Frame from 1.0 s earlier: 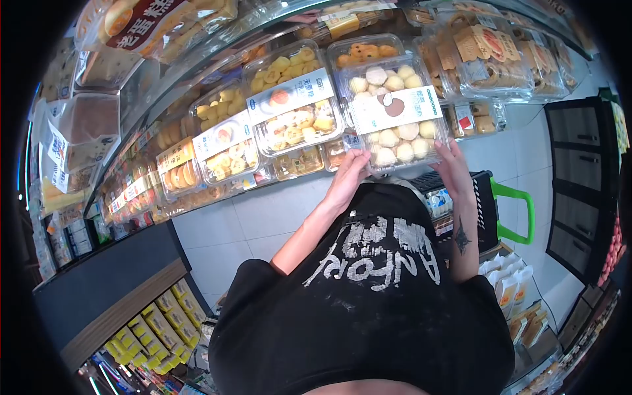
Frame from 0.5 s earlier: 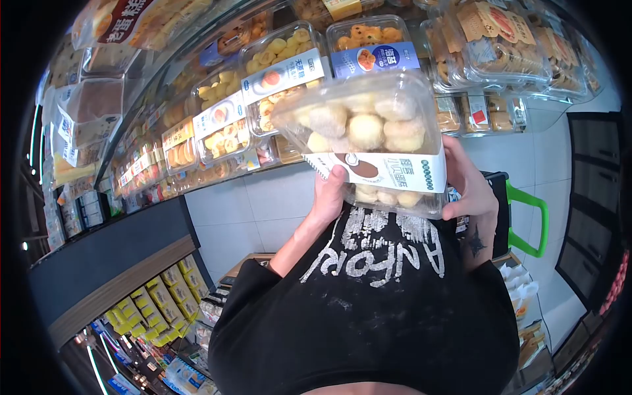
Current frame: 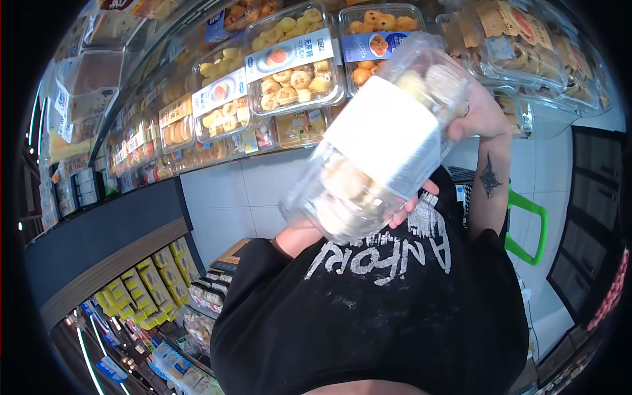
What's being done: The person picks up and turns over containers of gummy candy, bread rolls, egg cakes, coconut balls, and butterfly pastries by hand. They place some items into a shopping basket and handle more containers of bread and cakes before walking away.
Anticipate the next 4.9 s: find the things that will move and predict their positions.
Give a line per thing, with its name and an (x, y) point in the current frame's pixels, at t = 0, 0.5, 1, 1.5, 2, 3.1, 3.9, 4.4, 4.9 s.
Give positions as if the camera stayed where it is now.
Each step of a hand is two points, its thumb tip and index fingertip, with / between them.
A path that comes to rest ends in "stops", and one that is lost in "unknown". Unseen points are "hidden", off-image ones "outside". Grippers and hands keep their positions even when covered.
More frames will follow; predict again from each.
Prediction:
clear box of white coconut balls: (380, 138) (413, 165) (414, 88) (392, 58) (387, 47) stops
clear box of small egg cakes with pale blue label: (292, 59) (292, 59) (292, 59) (292, 59) (292, 59) (292, 74) (341, 105) (318, 96) (291, 94)
left hand: (375, 133)/(433, 172) (363, 148)/(398, 156) (364, 113)/(360, 96) (355, 128)/(362, 105) (347, 115)/(356, 95) (266, 128)/(272, 118) (267, 159)/(293, 138) (301, 152)/(346, 150) (255, 159)/(266, 140)
right hand: (452, 128)/(417, 47) (451, 124)/(445, 67) (470, 112)/(449, 104) (438, 96)/(444, 84) (428, 78)/(439, 67) (342, 109)/(328, 108) (379, 69)/(388, 21) (351, 42)/(356, 21) (343, 104)/(344, 73)

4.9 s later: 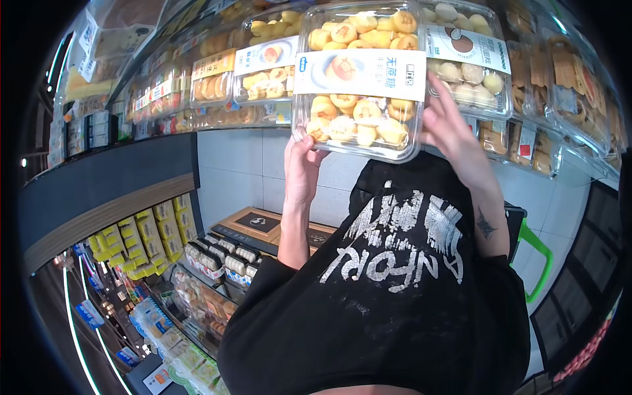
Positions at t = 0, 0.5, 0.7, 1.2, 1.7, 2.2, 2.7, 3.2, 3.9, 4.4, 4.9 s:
clear box of small egg cakes with pale blue label: (360, 77) (359, 60) (360, 54) (364, 44) (361, 40) stops
clear box of small egg cakes with white label: (267, 58) (267, 58) (267, 58) (267, 58) (267, 58) (267, 58) (267, 58) (269, 70) (264, 81) (283, 67) (289, 64)
left hand: (306, 137)/(319, 119) (313, 109)/(320, 98) (315, 102)/(328, 95) (324, 88)/(338, 86) (320, 84)/(334, 85) (309, 93)/(328, 96) (230, 101)/(239, 99) (228, 113)/(227, 113) (215, 137)/(210, 119) (229, 115)/(232, 105) (230, 110)/(236, 102)
right hand: (430, 109)/(427, 73) (396, 146)/(417, 99) (425, 142)/(432, 113) (457, 131)/(446, 112) (453, 130)/(443, 107) (409, 141)/(398, 126) (280, 124)/(290, 101) (275, 118)/(296, 102) (239, 133)/(266, 108) (261, 115)/(283, 103) (258, 108)/(262, 106)

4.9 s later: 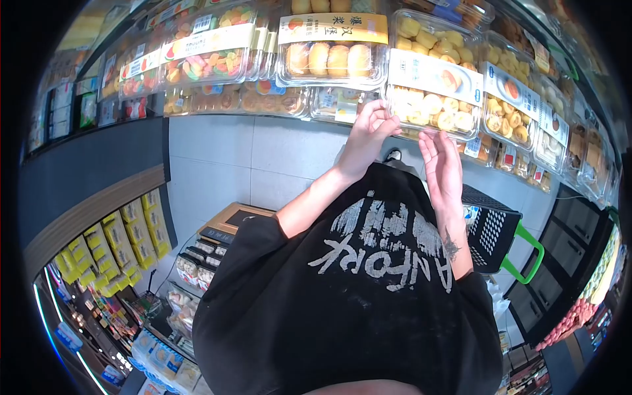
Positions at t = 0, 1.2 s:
clear box of small egg cakes with white label: (436, 78) (426, 63)
left hand: (396, 117)/(393, 105) (340, 182)/(343, 183)
right hand: (446, 133)/(437, 127) (401, 185)/(391, 184)

